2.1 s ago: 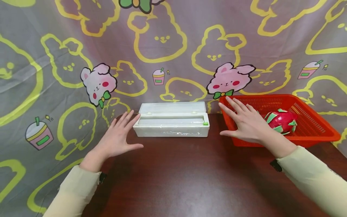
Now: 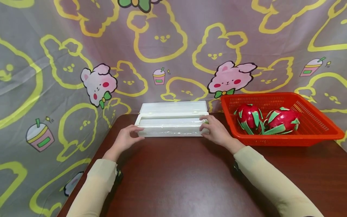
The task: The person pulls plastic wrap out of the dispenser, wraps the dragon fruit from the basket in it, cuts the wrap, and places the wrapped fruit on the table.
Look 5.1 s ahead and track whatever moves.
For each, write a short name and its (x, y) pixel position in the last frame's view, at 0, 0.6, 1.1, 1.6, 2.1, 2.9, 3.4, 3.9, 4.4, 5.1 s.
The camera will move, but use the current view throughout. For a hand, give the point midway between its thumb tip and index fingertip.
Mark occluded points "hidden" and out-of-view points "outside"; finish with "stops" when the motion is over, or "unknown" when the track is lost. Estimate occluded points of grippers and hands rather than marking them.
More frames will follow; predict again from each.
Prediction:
clear plastic wrap sheet: (172, 129) (172, 128) (172, 126) (172, 125) (172, 124) (171, 123) (171, 120) stops
left hand: (144, 134) (143, 133) (143, 133) (145, 133) (144, 131) (142, 124) (144, 120) stops
right hand: (201, 134) (200, 128) (199, 126) (200, 120) (199, 121) (199, 120) (197, 119) (196, 118) (197, 117) (197, 113)

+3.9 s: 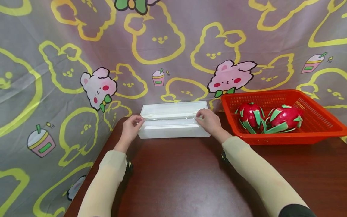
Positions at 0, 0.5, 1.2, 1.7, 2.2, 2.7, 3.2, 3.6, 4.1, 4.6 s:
clear plastic wrap sheet: (170, 120) (170, 120) (171, 119) (171, 118) (170, 117) (170, 115) (169, 112) (169, 110) (168, 107) (168, 103)
left hand: (143, 120) (143, 121) (143, 120) (144, 119) (143, 115) (142, 112) (140, 107) (138, 103) (135, 97) (134, 90)
right hand: (197, 119) (198, 117) (197, 113) (196, 113) (196, 110) (195, 105) (195, 100) (195, 95) (195, 90) (196, 84)

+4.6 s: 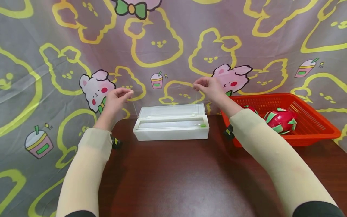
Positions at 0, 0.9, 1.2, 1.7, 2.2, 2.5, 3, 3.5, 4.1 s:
clear plastic wrap sheet: (166, 105) (166, 101) (166, 99) (166, 96) (165, 92) (165, 91) (165, 88) (165, 84) (163, 88)
left hand: (132, 92) (128, 79) (127, 75) (125, 70) (122, 63) (120, 60) (117, 53) (117, 47) (112, 56)
right hand: (193, 86) (194, 74) (195, 70) (195, 65) (197, 57) (198, 54) (199, 47) (201, 41) (202, 49)

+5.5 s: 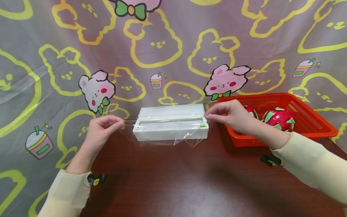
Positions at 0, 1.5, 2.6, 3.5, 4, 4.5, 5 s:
clear plastic wrap sheet: (167, 131) (170, 164) (169, 168) stops
left hand: (122, 124) (137, 191) (133, 201) (128, 200) (128, 201) (133, 191) (133, 193)
right hand: (206, 118) (207, 194) (203, 208) (198, 210) (199, 204) (199, 181) (199, 181)

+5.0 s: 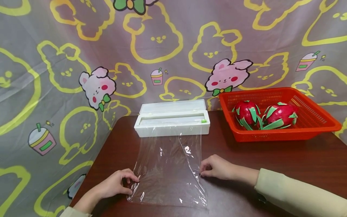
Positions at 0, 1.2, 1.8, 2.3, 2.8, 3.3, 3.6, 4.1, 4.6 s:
right hand: (201, 176) (209, 174) (218, 154) (230, 131) (245, 109) (249, 98) (244, 96) (243, 99) (241, 106)

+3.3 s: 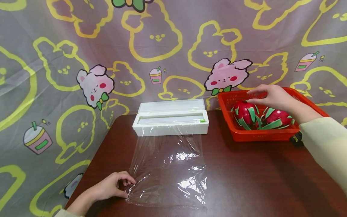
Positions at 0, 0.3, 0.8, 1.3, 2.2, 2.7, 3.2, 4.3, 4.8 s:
red dragon fruit with green leaves: (246, 113) (246, 113) (246, 113) (244, 113) (242, 114) (242, 112) (244, 110) (247, 86) (236, 88)
right hand: (249, 98) (243, 95) (242, 99) (240, 106) (238, 106) (234, 111) (238, 108) (244, 81) (234, 83)

